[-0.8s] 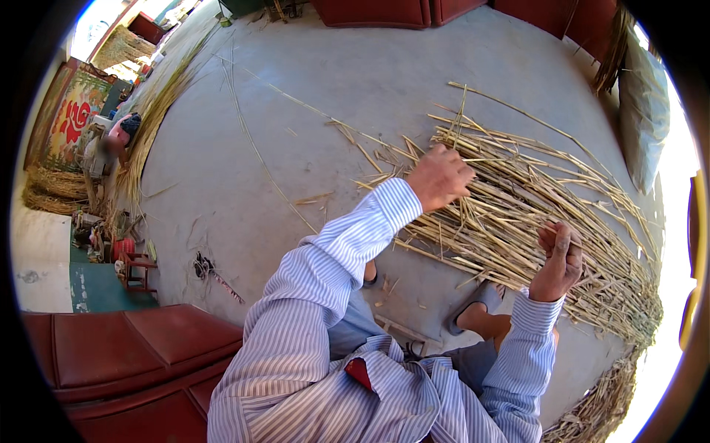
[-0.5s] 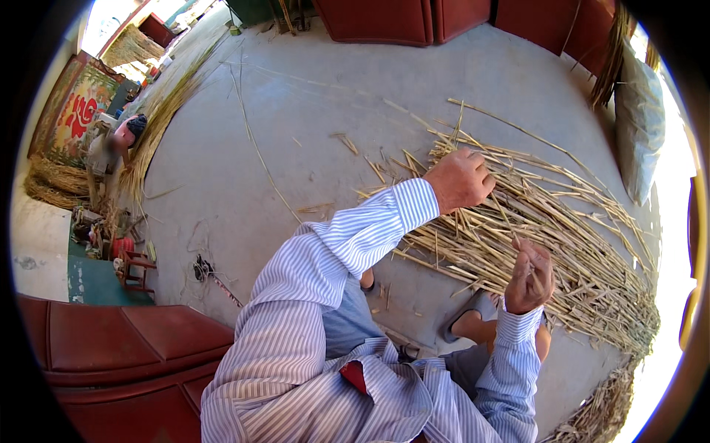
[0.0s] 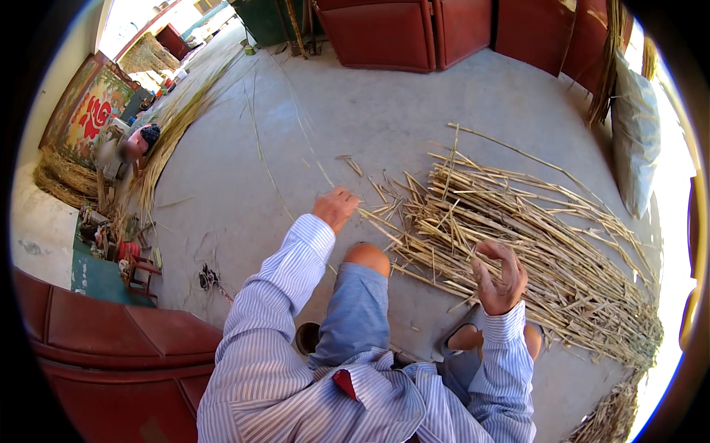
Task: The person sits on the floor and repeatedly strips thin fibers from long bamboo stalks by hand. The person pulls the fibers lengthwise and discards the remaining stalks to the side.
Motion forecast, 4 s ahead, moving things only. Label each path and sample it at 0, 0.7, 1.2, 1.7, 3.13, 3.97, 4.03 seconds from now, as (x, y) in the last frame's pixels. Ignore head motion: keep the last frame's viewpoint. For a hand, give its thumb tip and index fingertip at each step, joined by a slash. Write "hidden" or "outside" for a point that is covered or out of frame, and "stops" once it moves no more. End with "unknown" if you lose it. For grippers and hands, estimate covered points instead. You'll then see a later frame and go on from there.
long thin stripped bamboo stalk: (325, 175) (203, 194) (259, 201) (294, 221) (279, 203) hidden hidden
left hand: (350, 206)/(356, 202) (228, 232)/(229, 224) (285, 252)/(286, 247) (295, 240)/(295, 234) (300, 295)/(293, 288) (443, 192)/(435, 193) (443, 206)/(434, 209)
right hand: (475, 261)/(490, 244) (461, 247)/(467, 237) (449, 250)/(454, 241) (444, 263)/(451, 254) (444, 307)/(451, 306) (477, 292)/(475, 293) (477, 293)/(475, 295)

